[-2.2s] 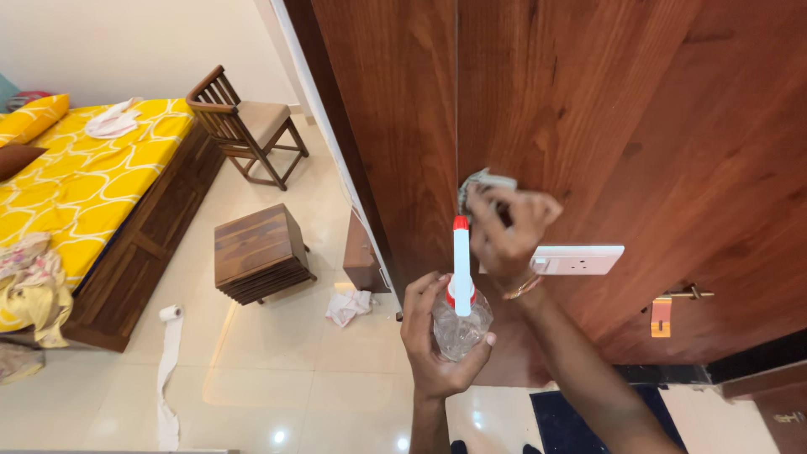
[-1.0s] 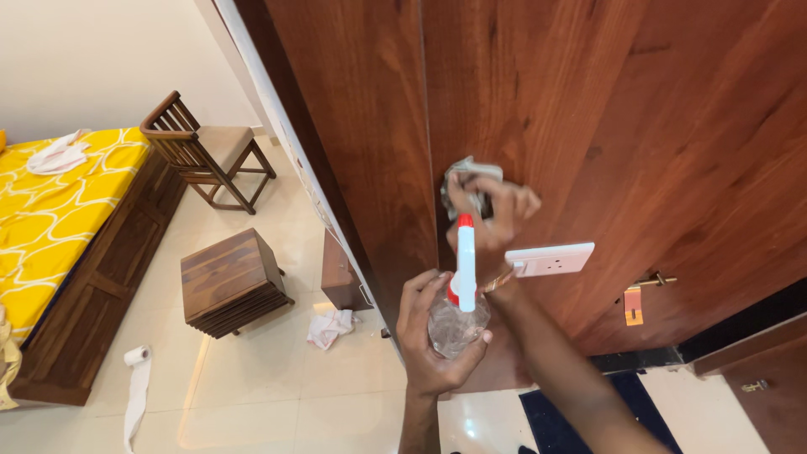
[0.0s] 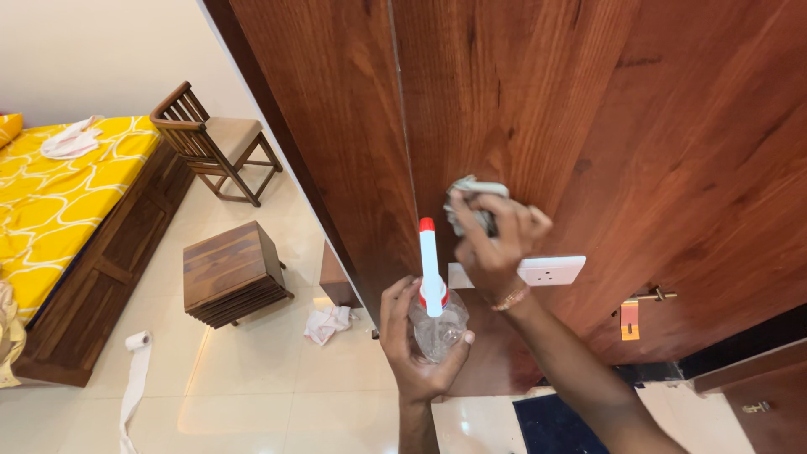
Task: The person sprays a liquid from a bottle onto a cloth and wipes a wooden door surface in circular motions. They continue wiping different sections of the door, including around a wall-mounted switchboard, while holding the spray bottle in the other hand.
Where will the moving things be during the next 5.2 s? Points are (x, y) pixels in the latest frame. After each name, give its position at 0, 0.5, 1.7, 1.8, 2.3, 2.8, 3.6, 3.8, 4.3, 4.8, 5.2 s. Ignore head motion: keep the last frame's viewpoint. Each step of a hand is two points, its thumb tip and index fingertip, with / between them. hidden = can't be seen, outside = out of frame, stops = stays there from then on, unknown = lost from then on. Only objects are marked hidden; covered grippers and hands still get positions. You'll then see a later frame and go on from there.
clear spray bottle with red and white nozzle: (438, 310) (446, 309) (422, 314) (416, 314) (416, 312) (435, 311) (469, 308) (473, 304) (483, 302) (490, 301) (493, 303)
small grey cleaning cloth: (473, 203) (494, 157) (471, 131) (441, 144) (517, 196) (453, 212) (561, 202) (599, 170) (642, 180) (630, 212) (609, 193)
left hand: (467, 336)/(419, 281) (475, 333)/(426, 279) (451, 338)/(403, 282) (445, 336)/(397, 283) (448, 335)/(397, 282) (469, 334)/(417, 282) (496, 333)/(455, 277) (498, 331)/(458, 274) (508, 331)/(472, 273) (516, 328)/(481, 271) (517, 331)/(484, 274)
right hand: (478, 219)/(457, 192) (502, 184)/(482, 149) (483, 161)/(475, 114) (457, 165)/(437, 130) (518, 211)/(506, 184) (459, 224)/(439, 207) (564, 221)/(552, 188) (595, 195)/(597, 157) (637, 207)/(653, 160) (629, 227)/(633, 193) (611, 213)/(610, 184)

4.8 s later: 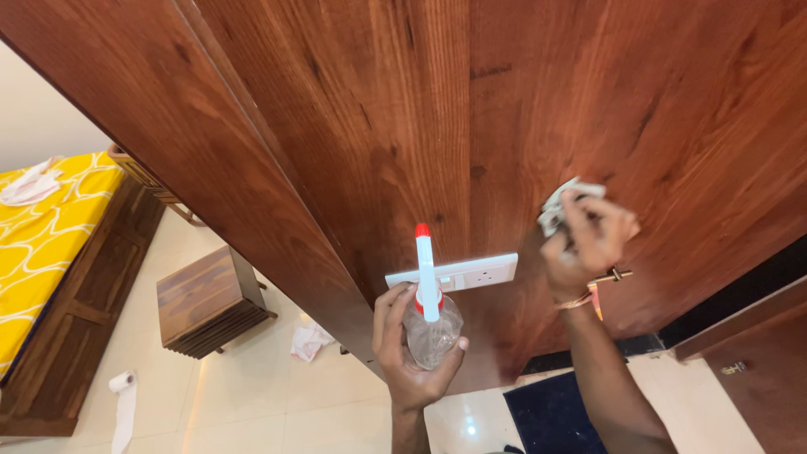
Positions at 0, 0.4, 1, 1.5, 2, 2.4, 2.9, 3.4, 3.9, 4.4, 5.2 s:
clear spray bottle with red and white nozzle: (431, 315) (434, 317) (434, 318) (415, 322) (406, 328) (390, 338) (386, 345) (366, 349) (328, 352) (352, 344) (369, 334)
small grey cleaning cloth: (565, 206) (541, 189) (628, 135) (448, 203) (624, 166) (434, 163) (513, 155) (454, 159) (365, 253) (512, 214) (438, 241)
left hand: (460, 339)/(418, 286) (462, 342)/(421, 289) (462, 344)/(419, 290) (446, 345)/(394, 295) (437, 352)/(389, 300) (424, 361)/(370, 309) (418, 367)/(368, 315) (400, 371)/(345, 320) (362, 371)/(303, 324) (384, 363)/(332, 315) (402, 352)/(352, 307)
right hand: (567, 220)/(563, 187) (548, 208)/(538, 181) (628, 154)/(632, 115) (460, 212)/(430, 196) (627, 166)/(650, 132) (448, 194)/(425, 165) (517, 185)/(517, 141) (464, 191)/(447, 148) (370, 262)/(346, 249) (515, 229)/(517, 196) (446, 260)/(432, 245)

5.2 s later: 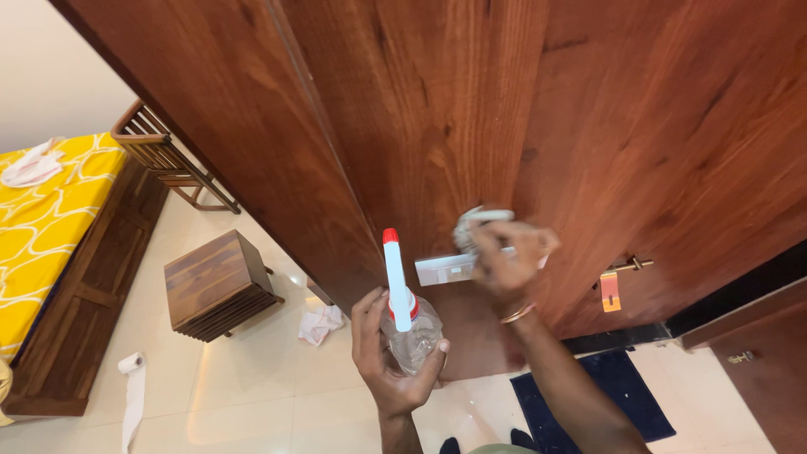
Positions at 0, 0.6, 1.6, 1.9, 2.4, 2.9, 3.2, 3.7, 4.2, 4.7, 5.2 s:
clear spray bottle with red and white nozzle: (407, 322) (453, 310) (483, 307) (478, 310) (463, 312) (456, 314) (454, 314) (452, 326) (491, 383) outside outside
small grey cleaning cloth: (478, 227) (489, 235) (495, 237) (639, 181) (501, 200) (639, 142) (701, 166) (471, 212) (448, 308) (411, 427) outside
left hand: (441, 343)/(390, 292) (483, 333)/(436, 280) (510, 336)/(469, 279) (505, 336)/(463, 281) (493, 338)/(446, 284) (486, 339)/(439, 285) (484, 339)/(436, 285) (485, 351)/(433, 297) (525, 415)/(477, 352) outside/(439, 451) outside
right hand: (484, 247)/(473, 231) (496, 250)/(486, 232) (496, 246)/(480, 234) (637, 194)/(657, 161) (512, 218)/(497, 196) (629, 163)/(651, 121) (701, 165)/(738, 136) (481, 225)/(456, 206) (464, 323)/(449, 305) (449, 413)/(409, 372) outside

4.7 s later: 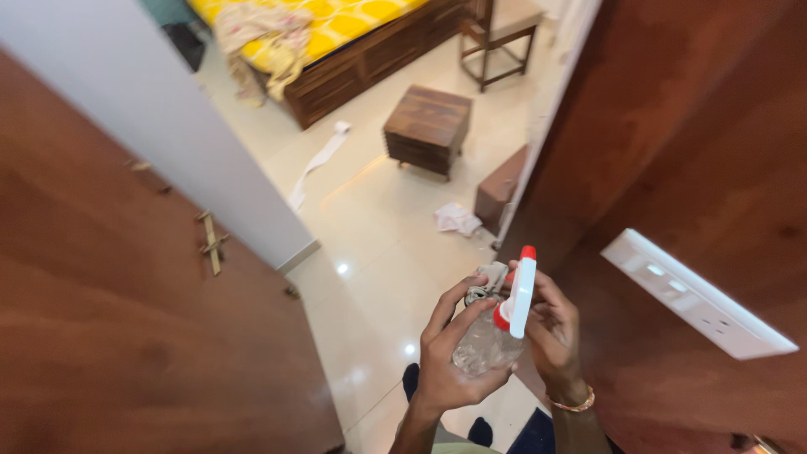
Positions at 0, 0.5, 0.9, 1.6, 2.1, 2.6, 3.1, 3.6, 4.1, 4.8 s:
clear spray bottle with red and white nozzle: (494, 330) (352, 332) (259, 344) (206, 336) (313, 370) (406, 387) outside (359, 391) (303, 338) (255, 379)
small grey cleaning cloth: (487, 282) (335, 297) (231, 312) (106, 391) outside outside outside outside hidden hidden
left hand: (510, 363)/(494, 301) (377, 358)/(347, 305) (276, 371)/(227, 309) (140, 409)/(87, 392) outside outside outside outside unknown
right hand: (515, 308)/(515, 263) (350, 341)/(360, 266) (256, 333)/(259, 271) (200, 307)/(149, 296) (327, 342)/(228, 338) (402, 341)/(312, 340) (436, 453)/outside (346, 349)/(222, 400) (304, 280)/(119, 331) (231, 424)/(75, 407)

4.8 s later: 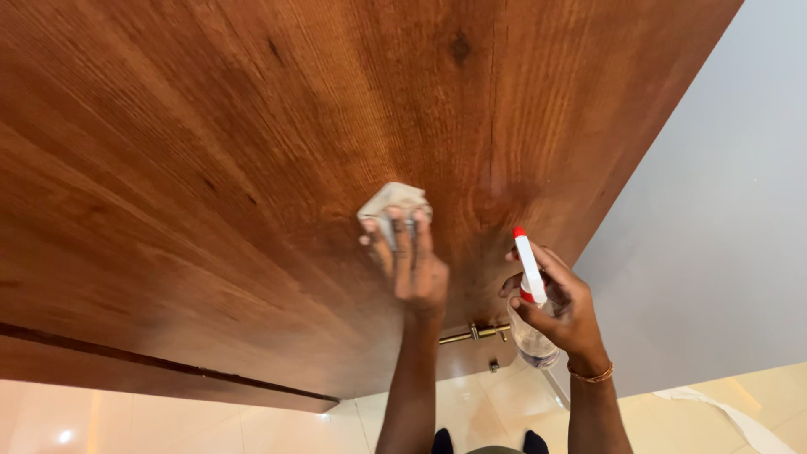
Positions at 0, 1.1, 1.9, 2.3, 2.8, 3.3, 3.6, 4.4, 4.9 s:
clear spray bottle with red and white nozzle: (532, 313) (540, 313) (557, 316) (567, 323) (569, 330) (559, 329) (551, 331) (545, 332) (545, 324)
small grey cleaning cloth: (395, 211) (393, 237) (511, 186) (435, 211) (461, 249) (478, 276) (375, 242) (458, 246) (472, 211)
left hand: (412, 240)/(420, 219) (411, 264)/(417, 243) (505, 223)/(516, 203) (441, 242)/(450, 222) (461, 271)/(471, 249) (476, 298)/(482, 282) (392, 273)/(397, 250) (485, 275)/(465, 251) (497, 253)/(479, 223)
right hand: (510, 302)/(519, 244) (527, 299)/(535, 246) (550, 299)/(557, 248) (555, 304)/(561, 252) (556, 310)/(564, 260) (551, 316)/(555, 263) (537, 316)/(540, 263) (530, 316)/(532, 261) (531, 309)/(535, 253)

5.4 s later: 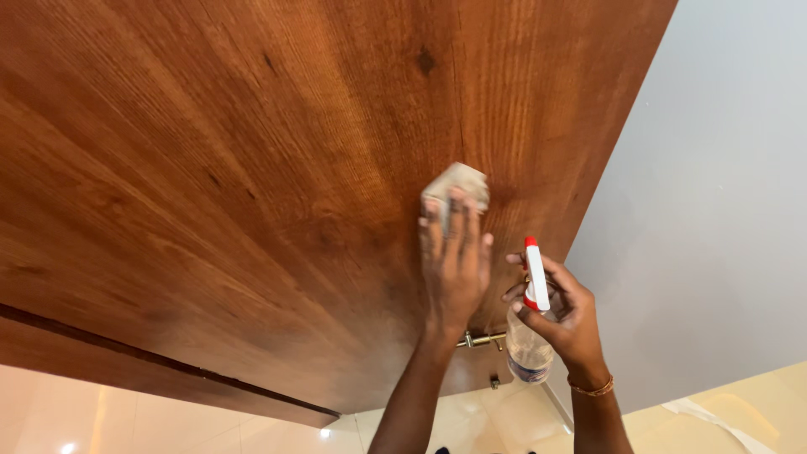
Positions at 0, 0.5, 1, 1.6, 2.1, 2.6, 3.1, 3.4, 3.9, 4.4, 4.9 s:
clear spray bottle with red and white nozzle: (531, 324) (550, 325) (558, 324) (559, 316) (559, 319) (553, 329) (551, 341) (541, 342) (524, 345) (535, 313) (531, 331)
small grey cleaning cloth: (455, 193) (408, 192) (432, 192) (463, 152) (531, 227) (513, 179) (422, 217) (476, 245) (457, 220) (448, 193) (450, 206)
left hand: (485, 239)/(467, 208) (460, 234)/(428, 206) (476, 234)/(448, 204) (502, 195)/(479, 164) (523, 266)/(531, 237) (525, 229)/(516, 196) (456, 255)/(438, 230) (494, 277)/(484, 250) (482, 255)/(465, 227) (481, 234)/(461, 208) (483, 240)/(473, 225)
right hand: (515, 307)/(521, 254) (536, 303)/(545, 250) (549, 302)/(563, 255) (549, 296)/(564, 249) (555, 300)/(572, 256) (542, 310)/(551, 263) (537, 323)/(539, 274) (531, 326)/(534, 272) (516, 328)/(518, 276) (529, 294)/(538, 244) (523, 308)/(530, 261)

